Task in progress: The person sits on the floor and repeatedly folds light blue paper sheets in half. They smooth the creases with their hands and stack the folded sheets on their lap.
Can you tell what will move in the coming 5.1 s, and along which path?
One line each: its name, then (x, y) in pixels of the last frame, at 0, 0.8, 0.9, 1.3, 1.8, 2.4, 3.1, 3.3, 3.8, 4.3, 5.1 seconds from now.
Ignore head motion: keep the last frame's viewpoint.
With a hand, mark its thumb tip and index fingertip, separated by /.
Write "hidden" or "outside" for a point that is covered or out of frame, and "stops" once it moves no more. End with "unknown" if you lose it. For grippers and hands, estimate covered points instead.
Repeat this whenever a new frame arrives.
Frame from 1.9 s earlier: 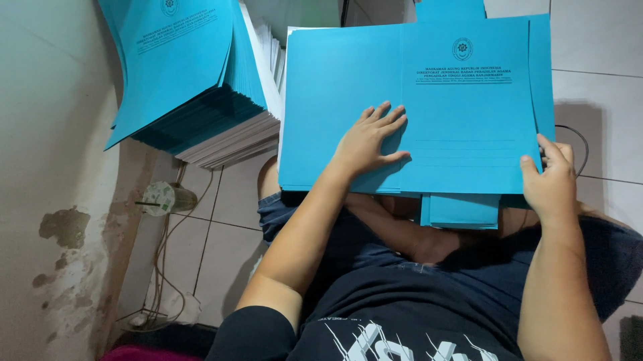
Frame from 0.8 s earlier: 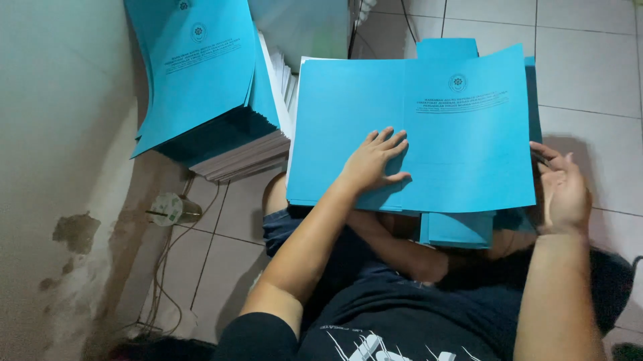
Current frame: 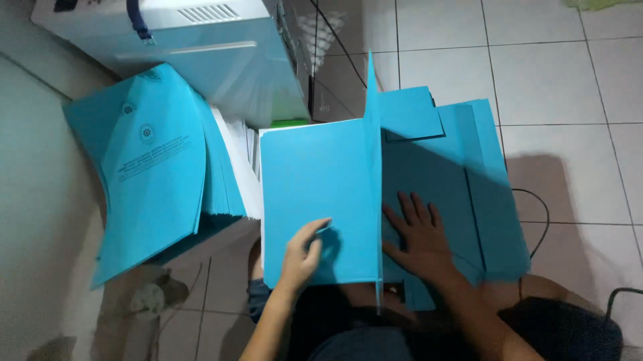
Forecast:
light blue paper folder: (422, 196) (393, 199) (392, 199) (393, 198) (378, 197) (378, 196) (381, 195) (382, 196) (389, 192) (390, 192) (398, 199)
left hand: (317, 240)/(332, 223) (380, 218)/(381, 192) (381, 219)/(380, 191) (384, 220)/(384, 191) (385, 223)/(388, 195) (397, 209)/(375, 178) (399, 207)/(376, 177) stops
right hand: (377, 245)/(384, 207) (378, 247)/(387, 206) (381, 240)/(390, 204) (423, 218)/(447, 192) (465, 173)/(479, 151) (474, 201)/(482, 173) (452, 194)/(454, 162) (469, 248)/(459, 195) (441, 286)/(433, 219) (402, 176)/(422, 149) (384, 127)/(392, 112)

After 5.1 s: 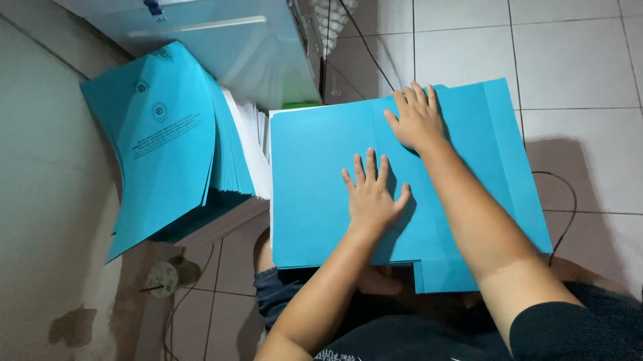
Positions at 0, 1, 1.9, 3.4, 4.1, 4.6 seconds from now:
light blue paper folder: (402, 180) (382, 190) (384, 191) (384, 188) (391, 187) (389, 187)
stack of opened blue folders: (402, 264) (389, 267) stops
left hand: (407, 186)/(385, 158) (278, 231)/(281, 232) (275, 226)/(259, 214) (374, 204)/(367, 176) (387, 196)/(378, 168) (386, 195)/(374, 167)
right hand: (390, 108)/(398, 93) (477, 184)/(498, 152) (478, 187)/(511, 168) (464, 203)/(487, 175) (391, 139)/(405, 111) (416, 157)/(430, 132)

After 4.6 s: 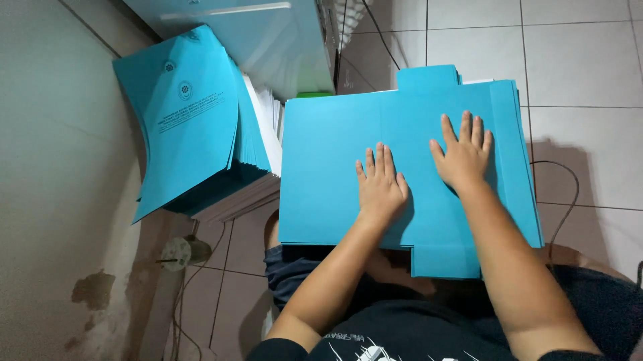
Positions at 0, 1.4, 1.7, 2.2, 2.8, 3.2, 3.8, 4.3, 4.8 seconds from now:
light blue paper folder: (404, 167) (403, 175) (375, 202) (375, 202) hidden hidden hidden hidden hidden
light blue paper folder: (191, 122) (191, 122) (189, 132) (301, 148) (436, 166) stops
left hand: (400, 177)/(389, 150) (307, 229)/(311, 212) (198, 201)/(163, 179) (310, 235)/(309, 221) (375, 192)/(376, 167) (386, 204)/(380, 167) stops
right hand: (430, 143)/(444, 119) (397, 176)/(408, 156) (251, 187)/(249, 165) (343, 160)/(350, 135) (484, 190)/(502, 162) (490, 188)/(507, 160) (488, 189)/(507, 161) (501, 184)/(500, 175) (507, 186)/(504, 169)

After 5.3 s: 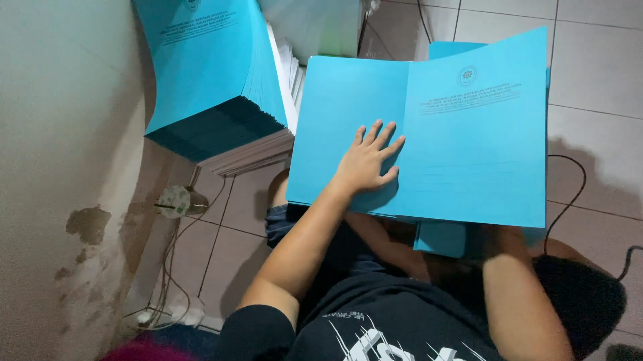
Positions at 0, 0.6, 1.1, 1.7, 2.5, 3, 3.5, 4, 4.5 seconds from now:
light blue paper folder: (472, 138) (426, 146) (423, 146) (422, 145) (416, 145) (411, 144) (416, 143) stops
left hand: (397, 170)/(405, 139) (285, 135)/(317, 99) (413, 125)/(418, 103) (423, 135)/(418, 107) (433, 141)/(426, 108) (433, 144)/(427, 109) (432, 139)/(427, 108) stops
right hand: (547, 155)/(526, 143) (396, 181)/(400, 152) (394, 181)/(401, 155) (460, 170)/(489, 150) (500, 169)/(517, 146) (501, 109)/(516, 87) (478, 161)/(487, 130) (450, 244)/(461, 179) (434, 150)/(450, 125)

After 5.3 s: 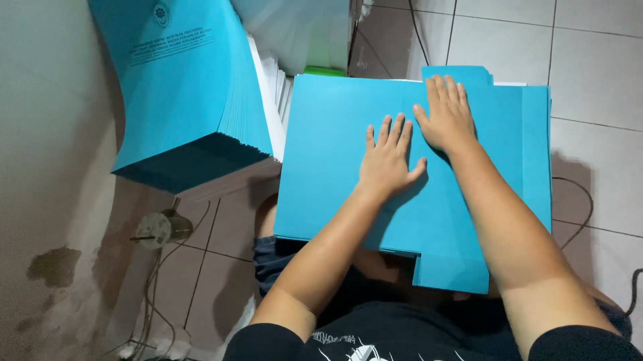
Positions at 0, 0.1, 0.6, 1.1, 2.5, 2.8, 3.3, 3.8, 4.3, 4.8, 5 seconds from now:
light blue paper folder: (414, 165) (414, 167) (413, 167) (416, 167) (415, 171) (417, 177) (343, 146) stops
light blue paper folder: (169, 66) (169, 66) (169, 66) (169, 66) (169, 66) (169, 66) (173, 83) (169, 79) (285, 130) (501, 147) (472, 168)
left hand: (424, 161)/(411, 125) (420, 158)/(401, 121) (419, 156)/(398, 121) (428, 206)/(423, 174) (401, 248)/(397, 217) (342, 235)/(350, 228) (168, 158)/(150, 138) (163, 160)/(157, 151) (297, 258)/(298, 252) (389, 178)/(399, 167) (394, 181)/(400, 158)
right hand: (418, 106)/(433, 82) (418, 105)/(430, 82) (482, 153)/(517, 136) (483, 173)/(516, 153) (483, 177)/(511, 156) (398, 206)/(396, 178) (210, 156)/(190, 127) (202, 161)/(194, 138) (339, 176)/(346, 132) (549, 209)/(575, 181) (531, 211)/(547, 182)

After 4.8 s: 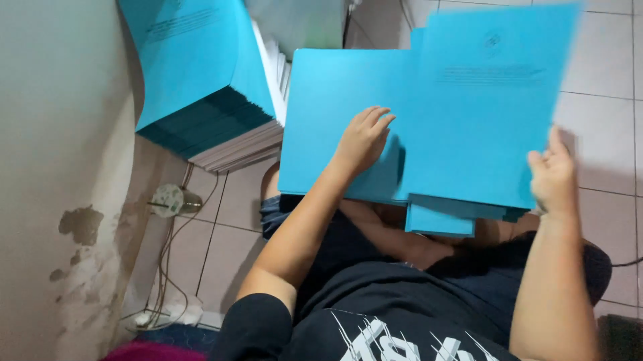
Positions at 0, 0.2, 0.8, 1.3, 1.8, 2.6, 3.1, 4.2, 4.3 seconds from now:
light blue paper folder: (487, 105) (462, 126) (448, 126) (448, 126) (448, 127) (438, 122) (405, 128) (416, 138) (414, 139)
left hand: (385, 131)/(393, 119) (390, 138)/(395, 117) (398, 144)/(394, 113) (401, 155)/(398, 117) (399, 156)/(396, 119) (384, 133)/(393, 115) (291, 81)/(284, 66) (379, 117)/(375, 89) (381, 117)/(379, 89)
right hand: (532, 153)/(554, 126) (516, 155)/(529, 128) (503, 152)/(516, 129) (501, 154)/(509, 138) (509, 151)/(509, 143) (415, 162)/(413, 141) (387, 180)/(386, 148) (378, 87)/(385, 63) (384, 99)/(389, 75)

